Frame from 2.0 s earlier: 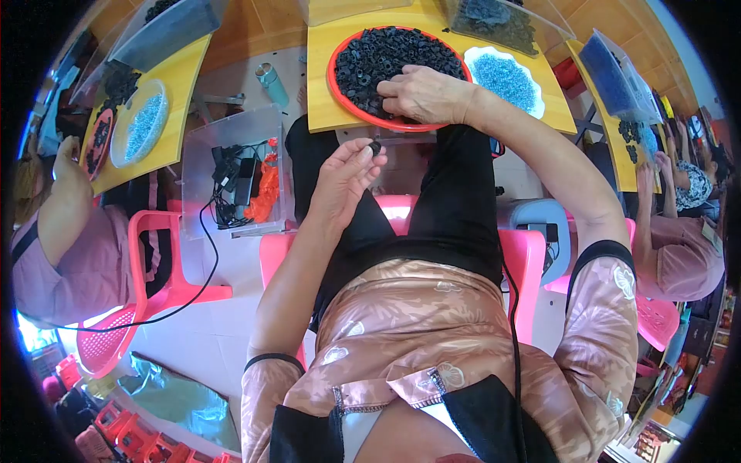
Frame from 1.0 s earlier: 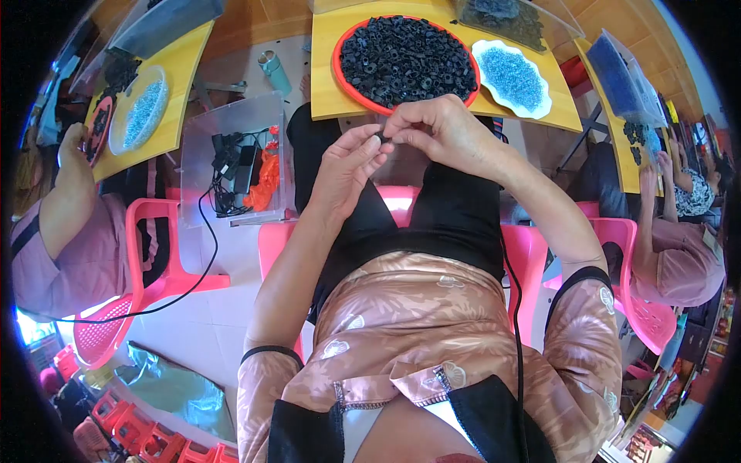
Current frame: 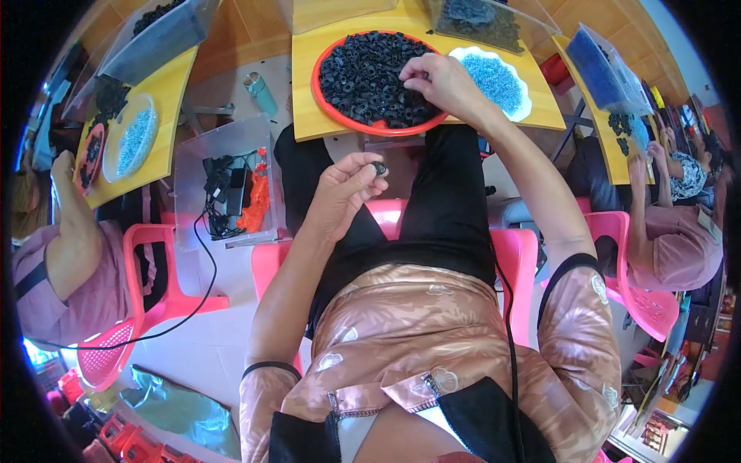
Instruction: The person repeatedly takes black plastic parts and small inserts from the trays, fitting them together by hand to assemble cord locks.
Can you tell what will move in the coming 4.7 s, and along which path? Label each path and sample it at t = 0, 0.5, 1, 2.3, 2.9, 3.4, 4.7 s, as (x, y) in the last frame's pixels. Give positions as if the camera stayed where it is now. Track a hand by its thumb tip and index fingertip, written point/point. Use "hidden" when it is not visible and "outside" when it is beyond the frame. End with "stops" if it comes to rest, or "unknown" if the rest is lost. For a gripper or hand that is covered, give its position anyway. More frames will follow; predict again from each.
left hand: (369, 168)/(377, 160) (365, 165)/(373, 156) (361, 163)/(369, 154) (372, 167)/(374, 157) (371, 171)/(372, 163) (373, 180)/(373, 171) (361, 155)/(372, 149)
right hand: (407, 84)/(405, 76) (413, 81)/(405, 74) (401, 83)/(399, 79) (395, 160)/(374, 142) (382, 164)/(377, 152) (379, 173)/(380, 172) (390, 128)/(388, 109)

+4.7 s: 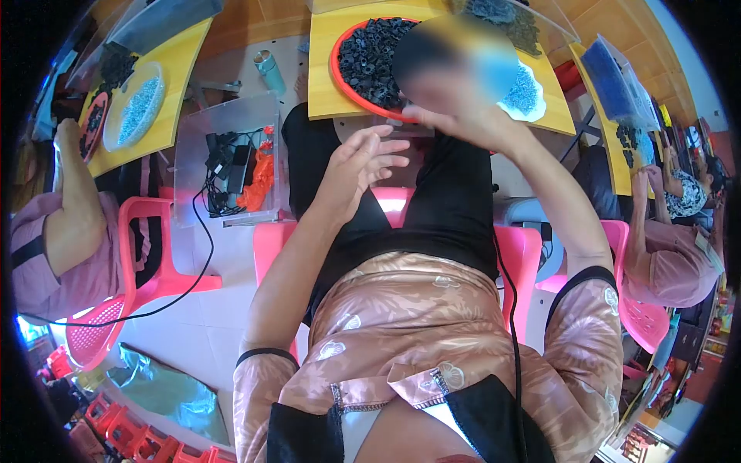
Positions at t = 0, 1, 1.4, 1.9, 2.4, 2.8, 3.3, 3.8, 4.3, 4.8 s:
black plastic cord lock housing: hidden (382, 138) (380, 138) (378, 135) (389, 146) (396, 148) (385, 140) (381, 136) (383, 139) (383, 142)
small light blue spring: hidden hidden hidden (388, 125) (394, 137) (398, 148) (389, 140) (386, 137) hidden hidden
black plastic cord lock plunger: hidden hidden hidden hidden hidden hidden hidden (417, 67) (391, 136) (391, 140)
left hand: (380, 137)/(390, 133) (377, 143)/(380, 131) (375, 142)/(377, 132) (373, 140)/(376, 129) (387, 152)/(388, 139) (390, 154)/(394, 140) (380, 144)/(383, 133) (374, 141)/(378, 130) (381, 143)/(384, 131) (384, 147)/(386, 137)
right hand: (413, 113)/(411, 94) (406, 89)/(407, 87) (407, 94)/(409, 90) (401, 127)/(399, 123) (402, 144)/(389, 123) (410, 92)/(409, 90) (411, 71)/(418, 66) (416, 59)/(417, 65) (403, 139)/(385, 120) (405, 141)/(384, 116)

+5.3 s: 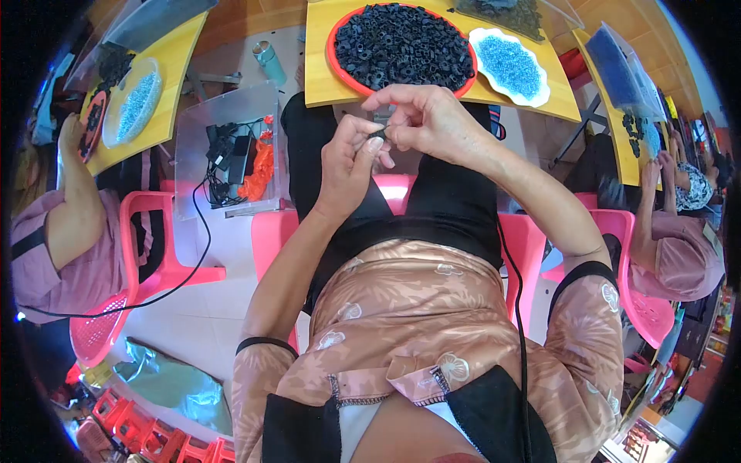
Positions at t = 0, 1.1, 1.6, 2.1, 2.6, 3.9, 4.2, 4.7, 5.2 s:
black plastic cord lock housing: hidden hidden hidden (375, 116) (367, 119) (375, 121) (387, 106) (408, 81) (429, 59)
small light blue spring: hidden hidden hidden hidden hidden hidden (418, 63) (425, 61) (432, 52)
left hand: (379, 139)/(380, 133) (366, 121)/(363, 108) (364, 121)/(366, 112) (368, 115)/(375, 108) (354, 115)/(364, 112) (366, 117)/(372, 111) (406, 74)/(408, 74) (418, 70)/(412, 51) (428, 55)/(427, 60)
right hand: (397, 133)/(374, 113) outside (409, 62)/(405, 52) (387, 122)/(388, 111) (407, 90)/(407, 83) (435, 59)/(435, 52) (430, 65)/(429, 57) (433, 63)/(433, 63) (442, 55)/(434, 57)

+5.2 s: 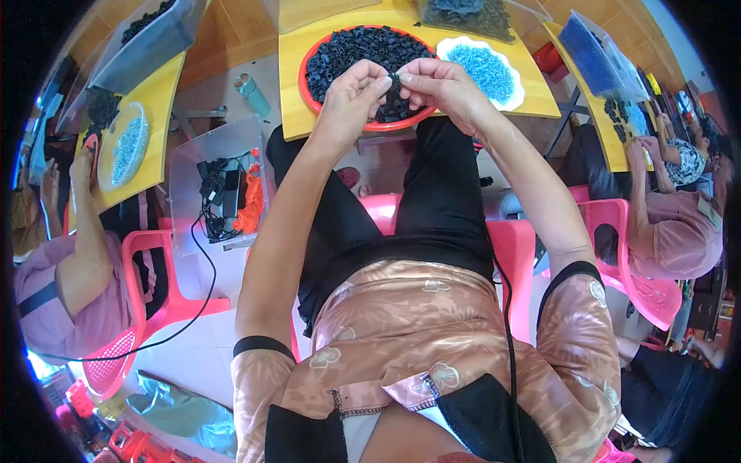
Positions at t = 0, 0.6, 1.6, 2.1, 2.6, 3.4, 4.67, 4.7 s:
black plastic cord lock housing: (393, 82) (398, 82) (404, 79) (409, 77) (402, 74) (403, 67) (402, 102) (400, 106)
small light blue spring: (395, 75) hidden (410, 62) (414, 68) hidden hidden (410, 93) (407, 97)
left hand: (391, 79)/(391, 83) (397, 86)/(399, 90) (395, 72)/(406, 78) (414, 85)/(414, 77) (413, 80)/(411, 69) (409, 72)/(415, 68) (398, 110)/(400, 95) (397, 113)/(399, 99)
right hand: (404, 77)/(397, 79) (414, 79)/(413, 71) (422, 71)/(413, 61) (429, 73)/(422, 59) (429, 71)/(421, 62) (428, 70)/(426, 61) (422, 102)/(420, 96) (420, 106)/(419, 99)

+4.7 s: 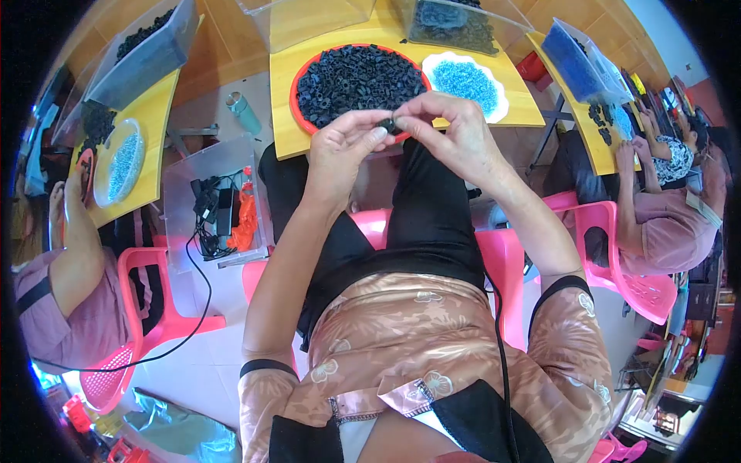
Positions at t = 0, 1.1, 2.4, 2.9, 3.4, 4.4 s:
black plastic cord lock housing: (387, 125) (352, 167) (380, 187) (398, 230) (375, 272) (384, 280)
black plastic cord lock plunger: hidden hidden (385, 185) (405, 229) (382, 271) hidden
left hand: (384, 132)/(386, 118) (345, 173)/(345, 160) (377, 190)/(380, 182) (398, 232)/(398, 226) (373, 276)/(373, 270) (380, 283)/(381, 275)
right hand: (406, 124)/(405, 117) (385, 92)/(385, 84) (390, 184)/(393, 186) (413, 230)/(408, 233) (390, 275)/(389, 275) (392, 284)/(392, 284)

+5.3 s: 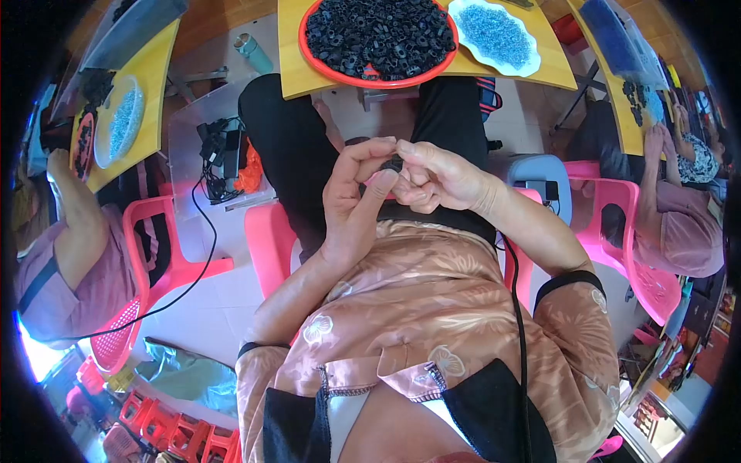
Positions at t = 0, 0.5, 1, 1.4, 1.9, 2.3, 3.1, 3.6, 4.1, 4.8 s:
black plastic cord lock housing: (391, 166) (372, 138) (344, 117) (359, 109) (372, 54) (381, 24) (381, 29) (378, 48) (372, 19) (380, 27)
black plastic cord lock plunger: hidden hidden hidden (367, 106) (379, 57) (388, 21) hidden hidden hidden (388, 23)
left hand: (389, 173)/(387, 149) (376, 148)/(378, 132) (342, 117)/(347, 103) (350, 115)/(359, 104) (368, 58)/(368, 43) (377, 36)/(375, 25) (379, 35)/(381, 28) (376, 53)/(380, 48) (369, 23)/(374, 14) (381, 35)/(381, 34)
right hand: (402, 136)/(375, 174) (382, 112)/(405, 163) (366, 91)/(386, 138) (387, 85)/(406, 116) (381, 37)/(393, 65) (399, 9)/(401, 55) (391, 9)/(410, 53) (384, 28)/(406, 67) outside/(402, 18) (397, 16)/(402, 30)

